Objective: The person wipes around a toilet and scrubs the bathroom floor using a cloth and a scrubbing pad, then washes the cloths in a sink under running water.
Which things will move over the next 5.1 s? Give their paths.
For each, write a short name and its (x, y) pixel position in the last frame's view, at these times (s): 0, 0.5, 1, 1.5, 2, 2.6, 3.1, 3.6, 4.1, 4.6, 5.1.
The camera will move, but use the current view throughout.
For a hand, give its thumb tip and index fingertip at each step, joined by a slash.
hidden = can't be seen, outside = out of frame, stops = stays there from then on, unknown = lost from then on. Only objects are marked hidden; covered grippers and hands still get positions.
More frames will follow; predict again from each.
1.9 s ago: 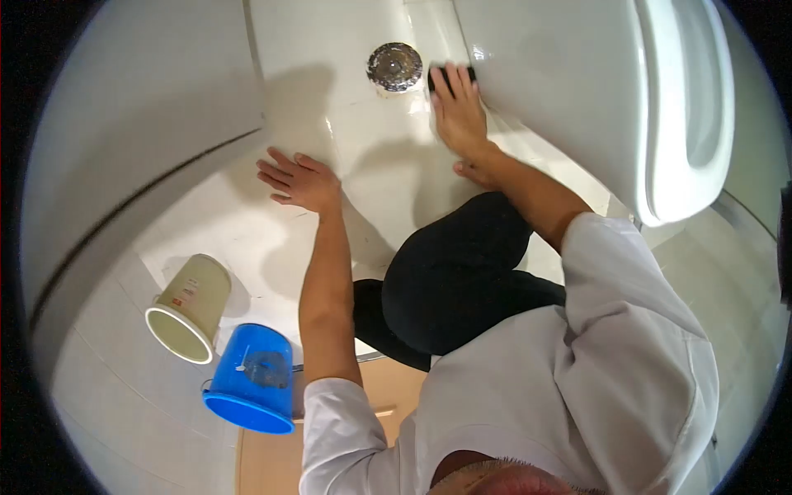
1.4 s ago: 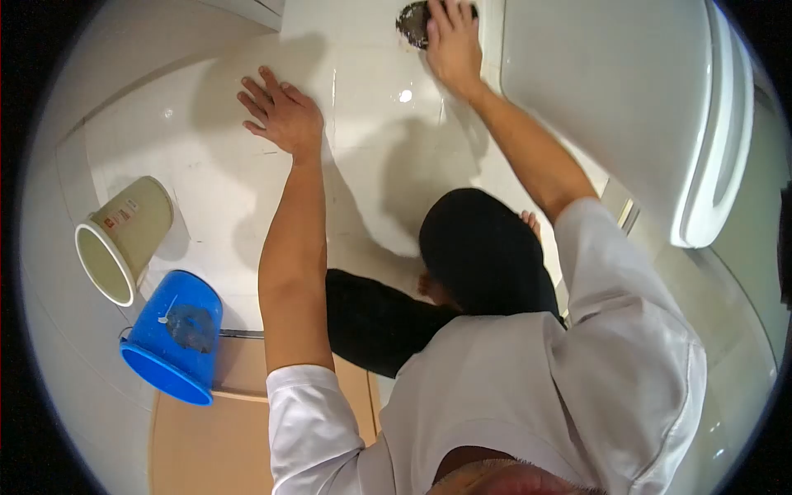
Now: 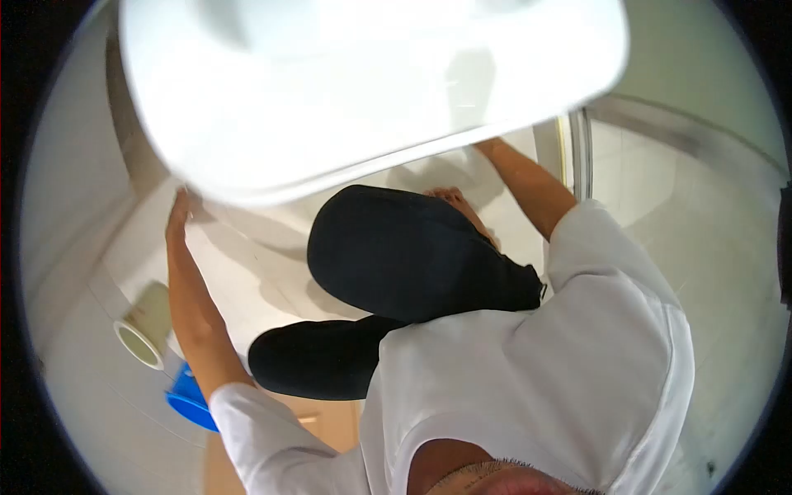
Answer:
black scrubbing pad: hidden (523, 17) (489, 15) outside outside outside outside outside outside (452, 132) (179, 335)
left hand: (181, 188)/(165, 187) (233, 192)/(221, 189) (198, 192)/(196, 182) (109, 135)/(133, 112) (92, 63)/(73, 105) unknown
right hand: (437, 126)/(435, 106) (484, 30)/(489, 15) (453, 36)/(452, 18) outside outside outside outside outside outside (467, 117)/(463, 101) (247, 249)/(240, 218)

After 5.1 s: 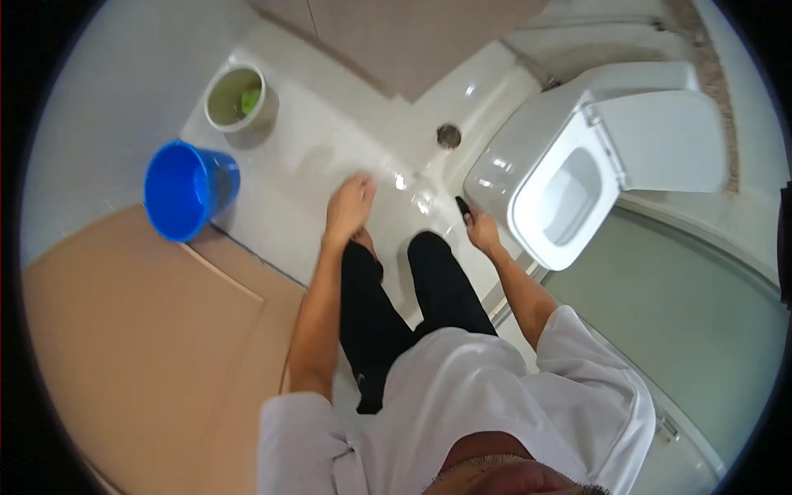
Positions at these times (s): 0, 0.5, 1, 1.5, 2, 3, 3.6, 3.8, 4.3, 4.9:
black scrubbing pad: (464, 209) (479, 209) (503, 161) (307, 90) (292, 69) (212, 110) (243, 91) stops
green cloth: (250, 100) (250, 100) (250, 100) (250, 100) (250, 100) (250, 100) (258, 118) (242, 100) (237, 100) (235, 97)
left hand: (375, 181)/(369, 176) (327, 242)/(322, 234) (236, 273)/(242, 273) (217, 213)/(226, 220) (215, 132)/(221, 134) (205, 122)/(211, 127) (228, 143)/(230, 144) (230, 122)/(231, 126) (228, 95)/(238, 102) (225, 79)/(224, 90)
right hand: (466, 214)/(466, 204) (493, 199)/(482, 209) (512, 140)/(504, 157) (302, 78)/(316, 80) (289, 64)/(295, 70) (221, 91)/(228, 96) (261, 116)/(265, 105) (239, 98)/(249, 89) (233, 81)/(243, 80) (235, 83)/(231, 93)

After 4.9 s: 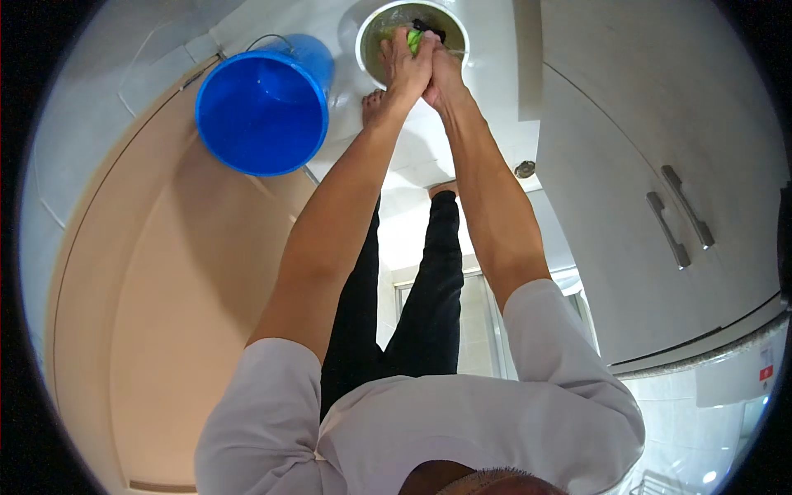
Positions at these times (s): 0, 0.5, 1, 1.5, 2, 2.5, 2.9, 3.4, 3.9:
green cloth: (415, 41) (423, 48) (507, 281) (724, 438) hidden hidden hidden hidden hidden
left hand: (433, 32)/(411, 25) (427, 34)/(429, 40) (558, 348)/(585, 299) unknown
right hand: (433, 33)/(415, 32) (430, 42)/(421, 40) (553, 335)/(559, 274) unknown

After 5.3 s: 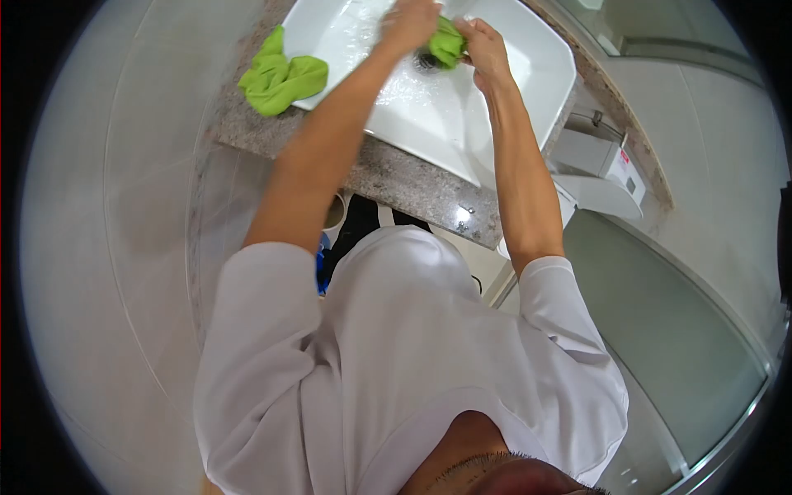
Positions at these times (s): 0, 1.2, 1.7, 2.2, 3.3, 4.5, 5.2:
green cloth: (445, 42) (491, 36) (449, 42) (477, 39) (475, 35) (424, 36) (501, 40)
left hand: (438, 3)/(426, 1) (466, 24)/(469, 19) (487, 34)/(485, 29) outside (470, 34)/(466, 26) outside (469, 47)/(465, 28)
right hand: (463, 17)/(457, 26) outside (474, 19)/(467, 17) outside (466, 13)/(454, 11) (367, 21)/(373, 14) (542, 11)/(528, 7)

